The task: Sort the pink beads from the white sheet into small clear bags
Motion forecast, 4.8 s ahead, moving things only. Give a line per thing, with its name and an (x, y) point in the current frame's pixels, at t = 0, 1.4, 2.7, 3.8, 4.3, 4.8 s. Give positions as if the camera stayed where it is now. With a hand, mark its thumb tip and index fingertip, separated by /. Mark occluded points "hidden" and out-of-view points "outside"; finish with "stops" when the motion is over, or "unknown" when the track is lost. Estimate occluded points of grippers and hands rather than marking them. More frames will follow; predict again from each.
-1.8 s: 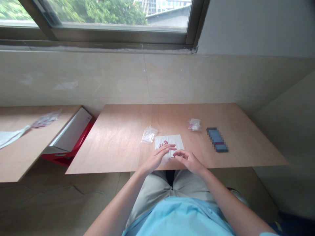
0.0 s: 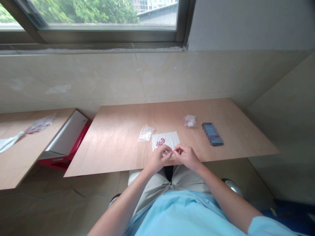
small clear plastic bag: (169, 155) (171, 154) (173, 151) (172, 148) (171, 148) (171, 153)
left hand: (173, 152)/(173, 154) (172, 150)/(171, 152) (170, 148)/(174, 148) (168, 146)/(167, 149) (170, 147)/(169, 146) (172, 151)/(171, 153)

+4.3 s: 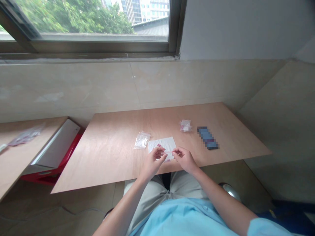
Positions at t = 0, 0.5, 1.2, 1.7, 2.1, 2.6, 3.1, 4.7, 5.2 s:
small clear plastic bag: (168, 155) (168, 160) (168, 161) (168, 158) (167, 157) (166, 159) (168, 162) (178, 141) (186, 125)
left hand: (167, 154)/(166, 153) (169, 158)/(168, 160) (168, 158)/(166, 161) (166, 153)/(165, 156) (163, 151)/(165, 154) (162, 151)/(165, 153) (164, 154)/(166, 154) (162, 150)/(161, 147) (157, 149)/(159, 150)
right hand: (173, 153)/(173, 154) (171, 157)/(171, 159) (171, 157)/(172, 160) (171, 153)/(173, 157) (173, 152)/(172, 154) (169, 155)/(167, 155) (165, 161)/(167, 162) (177, 139)/(176, 139) (188, 123)/(189, 119)

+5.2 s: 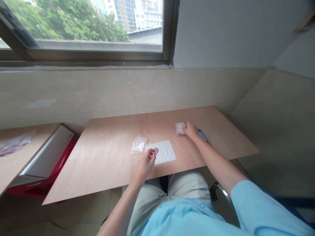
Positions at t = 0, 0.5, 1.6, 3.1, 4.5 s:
small clear plastic bag: hidden (140, 142) (140, 145) (162, 164) hidden
left hand: (155, 153)/(156, 153) (143, 144)/(136, 141) (143, 148)/(134, 140) (160, 168)/(166, 160) (163, 176)/(165, 175)
right hand: (184, 127)/(184, 122) (177, 151)/(175, 150) (173, 161)/(170, 161) (166, 168)/(166, 168) (165, 186)/(163, 183)

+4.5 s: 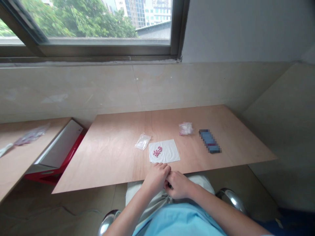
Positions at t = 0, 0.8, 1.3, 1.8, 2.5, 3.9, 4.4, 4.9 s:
small clear plastic bag: hidden (153, 162) (152, 160) (152, 162) (151, 157) stops
left hand: (166, 176)/(168, 176) (151, 165)/(153, 163) (150, 162)/(152, 160) (151, 162)/(152, 161) (154, 159)/(154, 157) (156, 155)/(156, 155) (153, 153)/(154, 152) (156, 155)/(156, 155)
right hand: (167, 187)/(165, 184) (166, 178)/(155, 169) (164, 163)/(157, 160) (162, 163)/(160, 164) (160, 149)/(160, 151) (157, 151)/(156, 150) (162, 154)/(160, 155) (160, 149)/(160, 150)

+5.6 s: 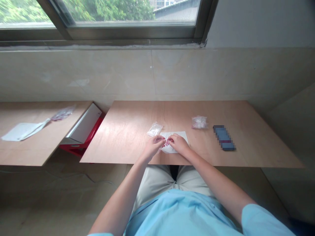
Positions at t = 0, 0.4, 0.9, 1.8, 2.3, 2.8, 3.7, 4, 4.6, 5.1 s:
small clear plastic bag: (159, 142) (161, 143) (159, 142) (162, 141) (161, 142) (161, 142) (160, 142) (162, 143) (171, 154) (174, 153)
left hand: (166, 140)/(166, 140) (168, 142)/(168, 142) (165, 140)/(165, 139) (169, 141)/(168, 141) (167, 140)/(166, 140) (170, 142)/(169, 141) (168, 141)/(168, 142) (170, 143)/(170, 142) (176, 148)/(174, 148) (180, 150)/(177, 150)
right hand: (170, 142)/(169, 142) (167, 135)/(166, 136) (169, 145)/(170, 146) (169, 137)/(168, 139) (170, 144)/(170, 144) (166, 137)/(165, 138) (171, 140)/(171, 141) (168, 137)/(166, 138) (177, 149)/(176, 149) (180, 149)/(180, 151)

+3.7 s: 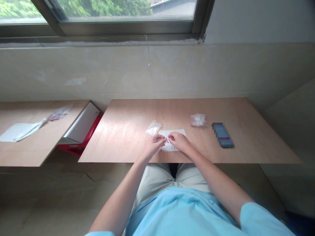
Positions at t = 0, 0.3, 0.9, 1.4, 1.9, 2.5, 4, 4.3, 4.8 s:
small clear plastic bag: (159, 140) (160, 141) (170, 152) (172, 151) (173, 152) (174, 150) (175, 146) (175, 146) (176, 149)
left hand: (167, 139)/(166, 140) (169, 141)/(169, 140) (174, 147)/(173, 147) (178, 148)/(176, 148) (178, 148)/(176, 149) (176, 146)/(175, 146) (172, 141)/(177, 141) (174, 141)/(177, 143) (177, 145)/(177, 148)
right hand: (170, 138)/(170, 139) (166, 135)/(165, 136) (175, 147)/(175, 148) (179, 148)/(178, 149) (179, 148)/(178, 150) (178, 147)/(178, 148) (180, 143)/(180, 145) (180, 143)/(180, 145) (178, 146)/(179, 148)

